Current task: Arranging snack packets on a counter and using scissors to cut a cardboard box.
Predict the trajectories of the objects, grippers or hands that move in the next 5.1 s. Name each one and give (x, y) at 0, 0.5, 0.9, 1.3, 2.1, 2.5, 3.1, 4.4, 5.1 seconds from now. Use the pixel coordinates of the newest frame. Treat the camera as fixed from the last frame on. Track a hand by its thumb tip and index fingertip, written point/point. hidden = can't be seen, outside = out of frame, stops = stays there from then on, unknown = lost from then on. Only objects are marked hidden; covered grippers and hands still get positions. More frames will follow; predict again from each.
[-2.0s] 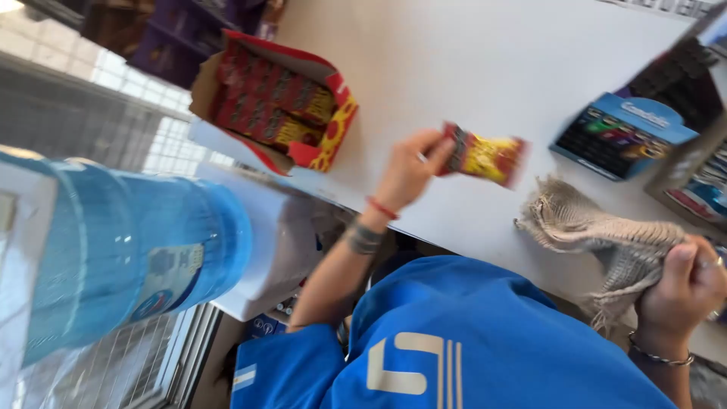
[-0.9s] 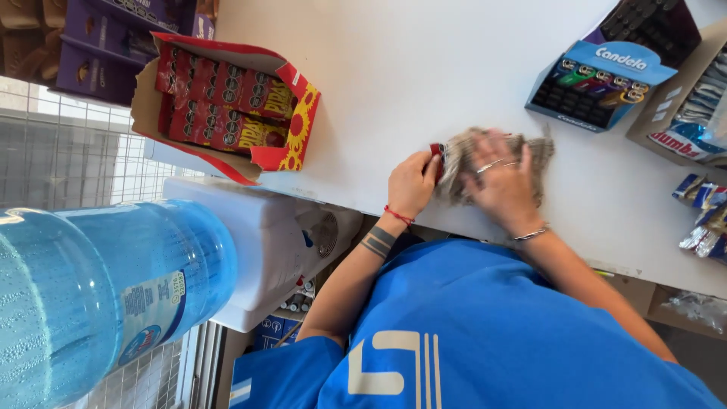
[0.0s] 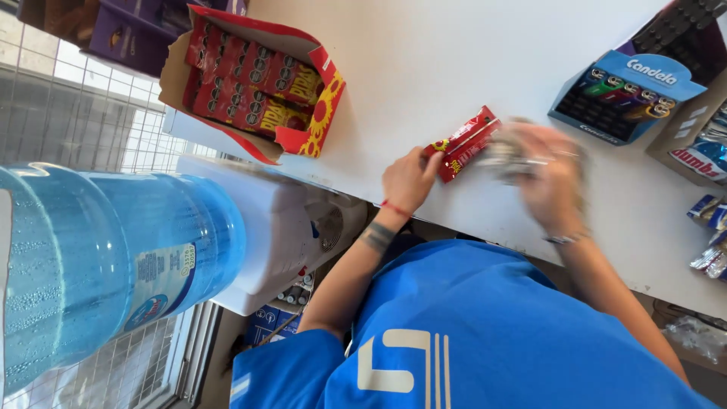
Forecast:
beige woven cloth: (523, 157) (492, 122) (497, 138) (564, 163) (514, 151) (520, 242) (448, 215) (578, 208) (515, 193)
red and yellow Pipas packet: (461, 143) (460, 151) (459, 146) (458, 143) (431, 137) (390, 109) (360, 105) (466, 96) (466, 96)
red and yellow Pipas packet: hidden hidden hidden hidden hidden hidden hidden (292, 59) (527, 174)
left hand: (442, 155)/(427, 163) (434, 152)/(426, 158) (434, 143)/(430, 148) (409, 174)/(430, 165) (407, 138)/(411, 145) (370, 112)/(380, 117) (333, 118)/(332, 108) (315, 61)/(290, 93) (476, 184)/(464, 195)
right hand: (504, 165)/(509, 136) (505, 127)/(502, 108) (513, 157)/(505, 139) (574, 174)/(577, 141) (530, 157)/(517, 130) (533, 225)/(513, 216) (457, 212)/(422, 200) (596, 215)/(605, 188) (484, 200)/(487, 170)

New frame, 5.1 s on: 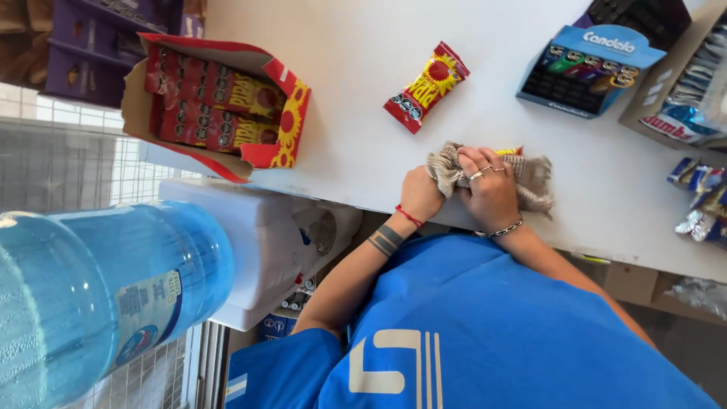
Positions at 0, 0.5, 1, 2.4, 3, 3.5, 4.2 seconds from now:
beige woven cloth: (488, 175) (496, 169) (511, 191) (474, 138) (535, 171) (535, 166) (526, 161)
red and yellow Pipas packet: (500, 155) (508, 154) (493, 154) (456, 164) (467, 158) (427, 50) (400, 62)
left hand: (451, 170)/(442, 182) (453, 171)/(442, 181) (462, 163)/(452, 176) (443, 182)/(423, 173) (464, 177)/(428, 161) (400, 80)/(405, 51) (195, 77)/(193, 78)
right hand: (459, 186)/(457, 156) (477, 179)/(462, 153) (499, 196)/(478, 183) (477, 134)/(472, 117) (557, 167)/(552, 140) (554, 163)/(553, 137) (548, 161)/(544, 134)

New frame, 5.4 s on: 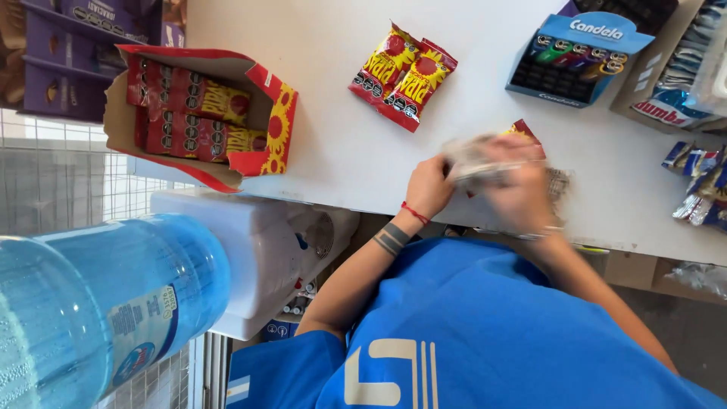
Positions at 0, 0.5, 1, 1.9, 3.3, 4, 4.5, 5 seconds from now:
beige woven cloth: (494, 168) (510, 137) (495, 167) (513, 200) (458, 169) (476, 131) (500, 165) (502, 178)
red and yellow Pipas packet: (511, 144) (480, 164) (487, 151) (478, 155) (449, 123) (442, 150) (403, 183) (396, 52)
left hand: (463, 167)/(453, 170) (460, 158)/(455, 168) (445, 157)/(441, 164) (438, 145)/(432, 158) (430, 175)/(416, 174) (423, 176)/(417, 176) (400, 194)/(392, 199) (383, 107)/(390, 100)
right hand: (472, 170)/(476, 149) (519, 151)/(507, 128) (492, 176)/(477, 150) (499, 226)/(468, 212) (449, 180)/(436, 155) (489, 108)/(470, 91) (519, 165)/(508, 138) (531, 182)/(514, 154)

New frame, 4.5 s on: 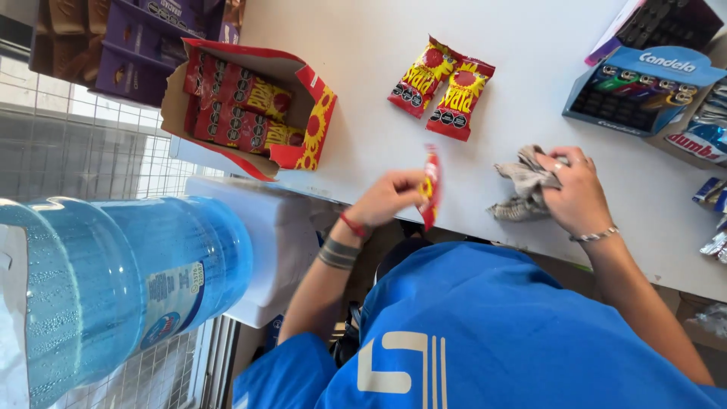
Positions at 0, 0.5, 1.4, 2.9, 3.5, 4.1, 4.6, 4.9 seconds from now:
beige woven cloth: (527, 182) (528, 195) (541, 201) (506, 165) (544, 209) (561, 185) (554, 189) (553, 187)
red and yellow Pipas packet: (431, 189) (433, 66) (422, 75) stops
red and yellow Pipas packet: hidden hidden (238, 90) (489, 175) (501, 164) (474, 148) (458, 70) (457, 78)
left hand: (428, 198)/(419, 202) (416, 116)/(424, 110) (233, 110)/(231, 102) (463, 178)/(466, 182) (458, 169)/(450, 179) (476, 139)/(463, 160) (428, 99)/(420, 114) (322, 88)/(303, 91)
right hand: (547, 183)/(537, 156) (557, 201)/(542, 171) (564, 201)/(559, 177) (516, 171)/(503, 153) (564, 223)/(532, 202) (583, 208)/(565, 174) (570, 206)/(557, 176) (573, 201)/(561, 171)

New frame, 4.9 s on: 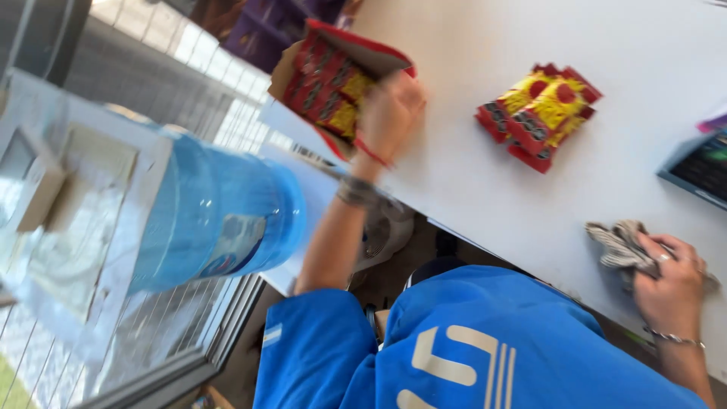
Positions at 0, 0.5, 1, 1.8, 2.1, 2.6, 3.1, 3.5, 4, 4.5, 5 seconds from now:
beige woven cloth: (625, 248) (631, 254) outside (603, 247) (624, 276) (645, 289) (658, 263) (694, 277) (599, 237) (618, 210) (627, 246)
red and yellow Pipas packet: hidden (347, 90) (608, 203) (557, 237) (593, 242) (593, 238) (590, 240) (599, 202) (596, 195) (572, 210) (504, 54)
left hand: (422, 92)/(403, 91) (351, 63)/(339, 76) (574, 178)/(556, 193) (560, 228)/(550, 232) (563, 220)/(543, 231) (562, 221)/(549, 229) (569, 215)/(552, 224) (576, 211)/(585, 217) (544, 213)/(536, 222) (545, 202)/(527, 206) (512, 53)/(497, 57)
right hand: (644, 267)/(639, 234) (654, 273)/(649, 241) outside (606, 262)/(575, 221) (656, 302)/(609, 280) (672, 314)/(633, 290) (671, 297)/(655, 253) (724, 309)/(715, 263) (554, 229)/(544, 208) (641, 221)/(624, 187) (649, 256)/(644, 217)

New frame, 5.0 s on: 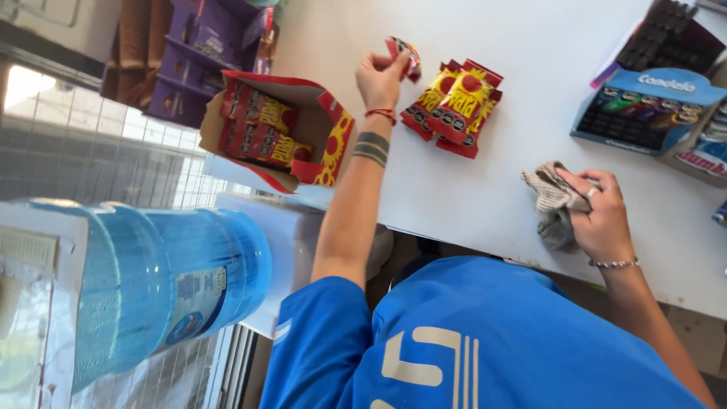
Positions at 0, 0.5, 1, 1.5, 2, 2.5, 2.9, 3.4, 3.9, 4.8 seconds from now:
beige woven cloth: (557, 200) (558, 208) (549, 211) (638, 216) (541, 176) (561, 233) (574, 192) (597, 213) (521, 186) (581, 239)
red and yellow Pipas packet: (403, 58) (405, 81) stops
red and yellow Pipas packet: hidden hidden (281, 144) (501, 170) (519, 197) (521, 188) (515, 187) (510, 171) (505, 157) (497, 163)
left hand: (408, 55)/(396, 62) (352, 118)/(361, 112) (269, 127)/(267, 130) (478, 149)/(467, 167) (499, 188)/(491, 195) (488, 183)/(484, 191) (485, 179)/(478, 187) (495, 191)/(505, 193) (481, 201)/(473, 206) (482, 156)/(466, 160)
right hand: (578, 204)/(562, 170) (584, 216)/(571, 180) (568, 216)/(556, 183) (667, 222)/(659, 179) (562, 192)/(539, 160) (568, 261)/(530, 240) (596, 213)/(571, 178) (618, 228)/(599, 190) (506, 181)/(483, 163) (619, 246)/(586, 208)

